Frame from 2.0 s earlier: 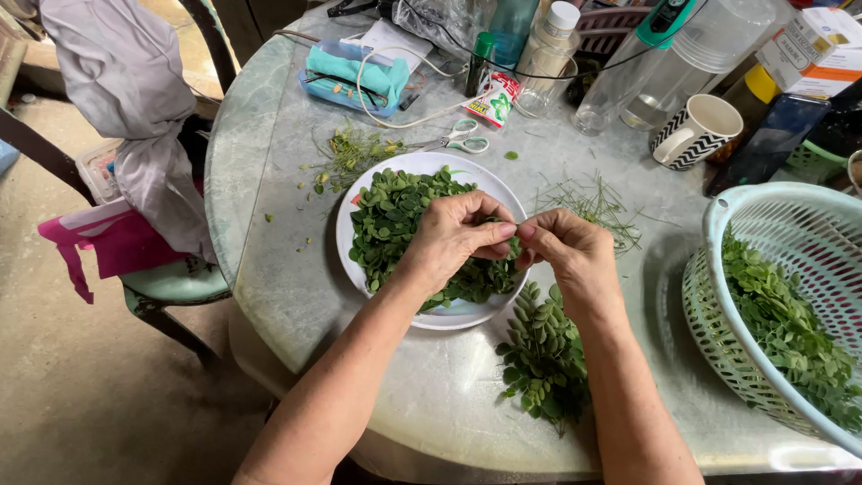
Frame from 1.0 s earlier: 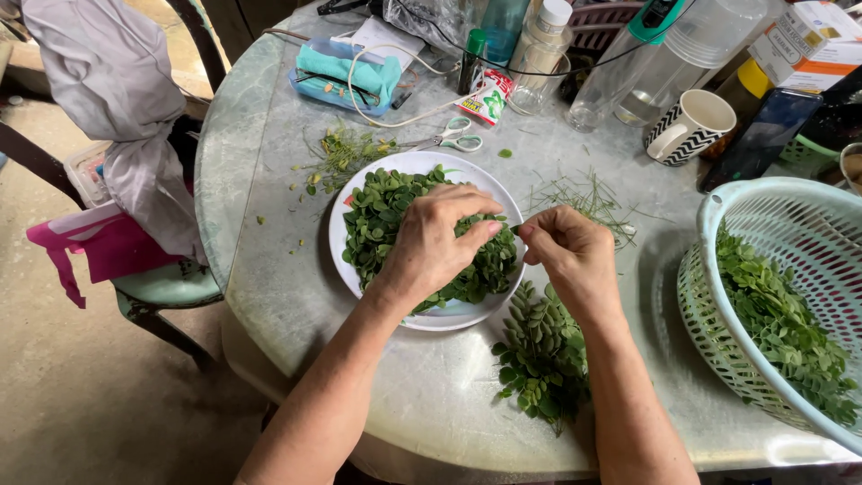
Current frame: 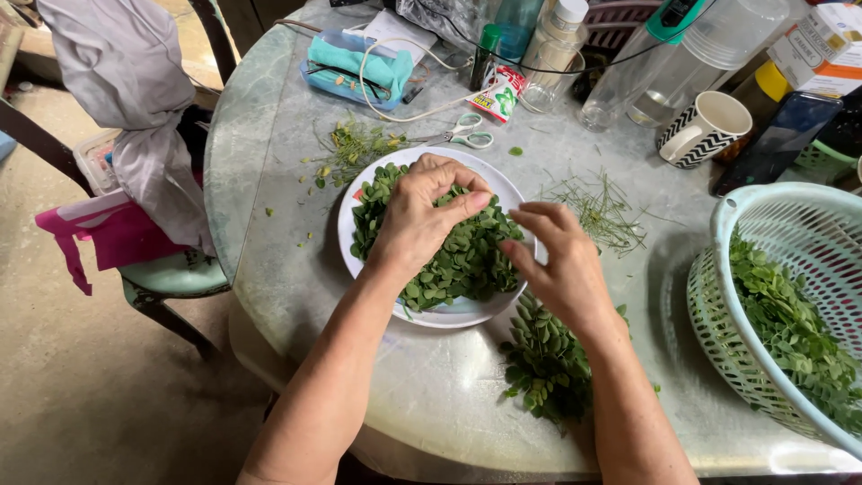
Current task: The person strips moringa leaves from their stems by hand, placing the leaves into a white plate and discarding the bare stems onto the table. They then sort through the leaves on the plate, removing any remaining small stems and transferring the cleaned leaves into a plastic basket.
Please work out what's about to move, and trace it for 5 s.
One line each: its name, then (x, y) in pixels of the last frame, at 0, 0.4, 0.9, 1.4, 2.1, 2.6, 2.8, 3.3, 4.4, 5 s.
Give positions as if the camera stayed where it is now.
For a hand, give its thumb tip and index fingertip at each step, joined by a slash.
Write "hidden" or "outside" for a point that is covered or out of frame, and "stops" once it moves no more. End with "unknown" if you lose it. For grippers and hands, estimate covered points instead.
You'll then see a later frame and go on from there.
small moringa sprig: (490, 201) (523, 218) (513, 218) (506, 219) (504, 217) (508, 230) (515, 229) (509, 227) (508, 224) hidden
left hand: (487, 203)/(483, 197) (515, 224)/(522, 205) (464, 230)/(456, 222) (478, 215)/(467, 210) (498, 203)/(492, 193) (492, 228)/(492, 226) (484, 227)/(484, 211) (499, 234)/(497, 226) (496, 222)/(494, 221) (472, 192)/(470, 195)
right hand: (502, 248)/(508, 219) (532, 229)/(517, 230) (594, 212)/(603, 202) (525, 228)/(523, 219) (515, 234)/(512, 233) (518, 241)/(520, 239) (524, 238)/(523, 236) (519, 240)/(519, 235) (522, 233)/(525, 225) (520, 238)/(524, 235)

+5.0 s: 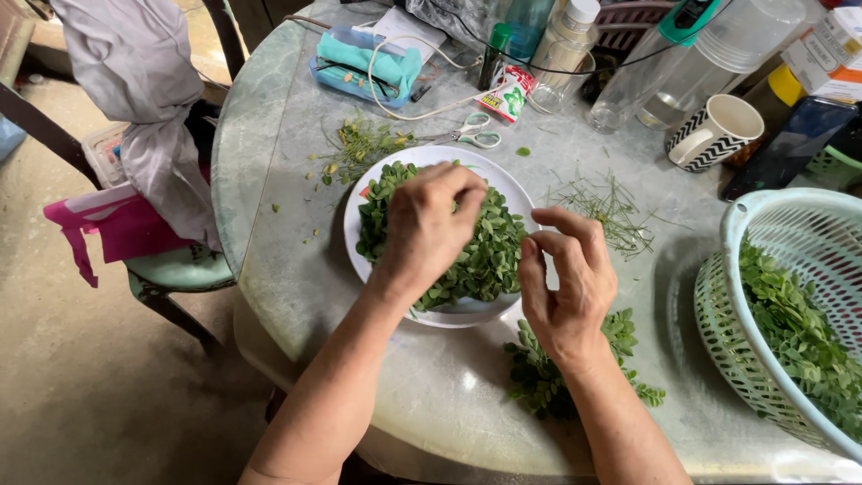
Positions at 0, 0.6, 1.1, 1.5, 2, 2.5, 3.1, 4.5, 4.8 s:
small moringa sprig: hidden (533, 296) (533, 296) (538, 296) (541, 290) (576, 256) (547, 236) (539, 232) (586, 225)
left hand: (479, 191)/(476, 193) (523, 253)/(521, 244) (356, 137)/(307, 86) (470, 182)/(466, 173) (508, 218)/(505, 210) (565, 276)/(570, 244) (530, 245)/(527, 236) (517, 236)/(514, 232) (511, 234)/(506, 229)
right hand: (527, 238)/(531, 235) (589, 215)/(594, 214) (566, 254)/(568, 249) (545, 281)/(540, 271) (552, 285)/(544, 272) (595, 245)/(597, 241) (599, 208)/(585, 195) (560, 224)/(558, 228) (591, 211)/(590, 219)

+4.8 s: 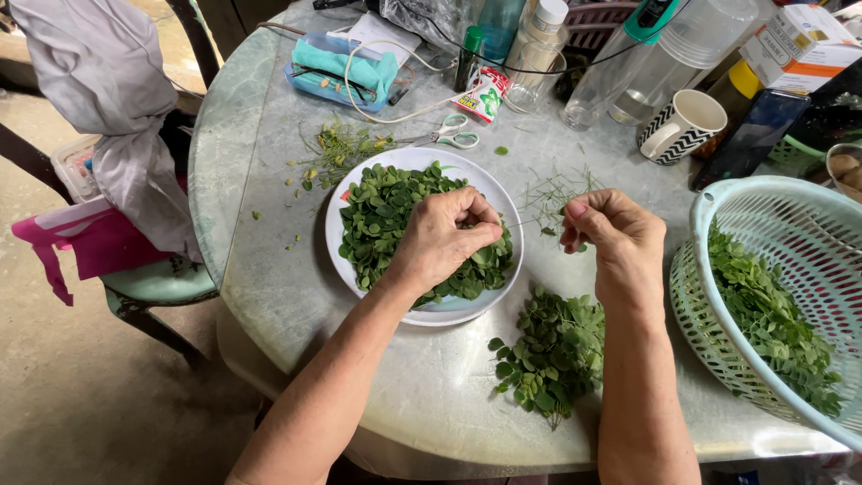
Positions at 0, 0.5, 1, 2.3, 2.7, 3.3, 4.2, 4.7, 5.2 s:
small moringa sprig: (567, 220) (598, 219) (503, 235) hidden hidden hidden (488, 224) stops
left hand: (497, 231)/(491, 227) (491, 233)/(488, 231) (483, 218)/(477, 214) (463, 207)/(459, 204) (458, 235)/(465, 223) (471, 210)/(466, 208) (481, 210)/(482, 207) (484, 213)/(481, 214) (488, 212)/(485, 214)
right hand: (573, 206)/(572, 214) (602, 196)/(596, 202) (522, 228)/(514, 223) (588, 206)/(614, 186) (578, 206)/(592, 197) (530, 215)/(532, 206) (498, 238)/(494, 230) (512, 222)/(503, 220) (503, 228)/(498, 227)

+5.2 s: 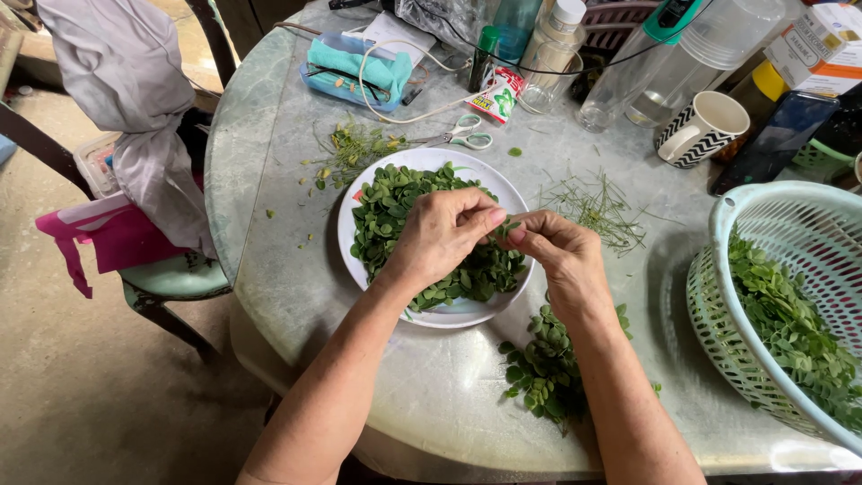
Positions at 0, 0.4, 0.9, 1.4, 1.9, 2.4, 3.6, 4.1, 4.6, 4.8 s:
small moringa sprig: (506, 228) (513, 229) (516, 236) (523, 234) hidden hidden hidden hidden hidden hidden
small moringa sprig: hidden hidden hidden hidden hidden (545, 337) (520, 223) (529, 232) (520, 226) (513, 228)
left hand: (500, 215)/(497, 217) (506, 231)/(502, 226) (484, 212)/(483, 211) (473, 209)/(469, 207) (511, 233)/(508, 232) (524, 334)/(532, 341) (513, 236)/(507, 234) (523, 225)/(523, 222) (523, 232)/(521, 230) (511, 232)/(510, 227)
right hand: (516, 232)/(511, 230) (516, 237)/(511, 235) (527, 232)/(524, 231) (539, 227)/(534, 225) (652, 213)/(653, 203) (634, 201)/(645, 191) (517, 252)/(512, 243) (533, 240)/(528, 236) (527, 238)/(525, 236) (526, 243)/(523, 239)

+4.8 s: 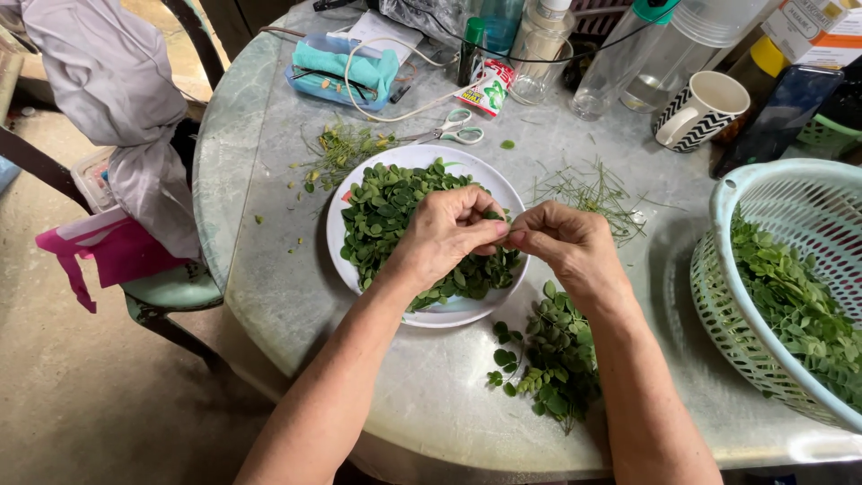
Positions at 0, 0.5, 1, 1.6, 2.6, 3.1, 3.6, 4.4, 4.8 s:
small moringa sprig: (505, 222) (517, 232) (512, 238) (503, 207) (518, 231) hidden hidden hidden hidden
moringa sprig with round dark leaves: (505, 356) (505, 356) (505, 356) (505, 356) (505, 356) (514, 351) (512, 331) (509, 235) (511, 241)
left hand: (503, 227)/(503, 222) (504, 224)/(502, 208) (503, 234)/(504, 232) (495, 207)/(492, 206) (503, 225)/(506, 220) (529, 334)/(533, 319) (528, 303)/(528, 307) (506, 244)/(499, 237) (505, 238)/(500, 232)
right hand: (520, 237)/(516, 233) (526, 238)/(521, 233) (522, 241)/(519, 238) (515, 228)/(508, 210) (534, 225)/(529, 225) (628, 196)/(631, 196) (618, 190)/(627, 191) (520, 238)/(515, 234) (521, 240)/(519, 237)

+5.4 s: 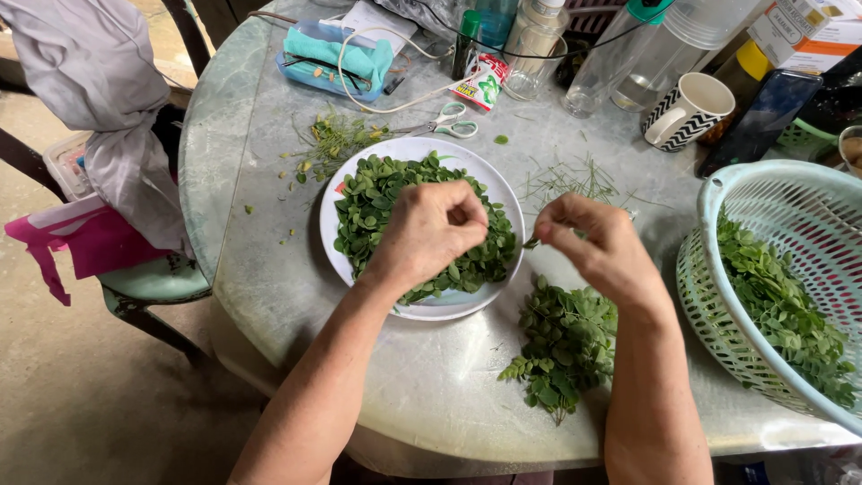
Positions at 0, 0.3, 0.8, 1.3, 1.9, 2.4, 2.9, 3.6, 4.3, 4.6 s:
moringa sprig with round dark leaves: (531, 241) (530, 223) (513, 230) (540, 209) (511, 208) (510, 207) (512, 206) hidden hidden hidden
left hand: (480, 227)/(481, 224) (500, 209)/(493, 193) (499, 226)/(496, 224) (497, 212)/(487, 205) (508, 217)/(502, 213) (508, 218)/(501, 215) (507, 214)/(511, 211) (460, 191)/(458, 174) (535, 293)/(552, 297) (552, 298)/(547, 298)
right hand: (542, 232)/(539, 230) (554, 210)/(551, 206) (534, 217)/(531, 217) (570, 191)/(567, 192) (524, 211)/(521, 202) (527, 208)/(523, 203) (526, 208)/(526, 202) (641, 184)/(647, 177) (658, 167)/(667, 162) (650, 171)/(655, 167)

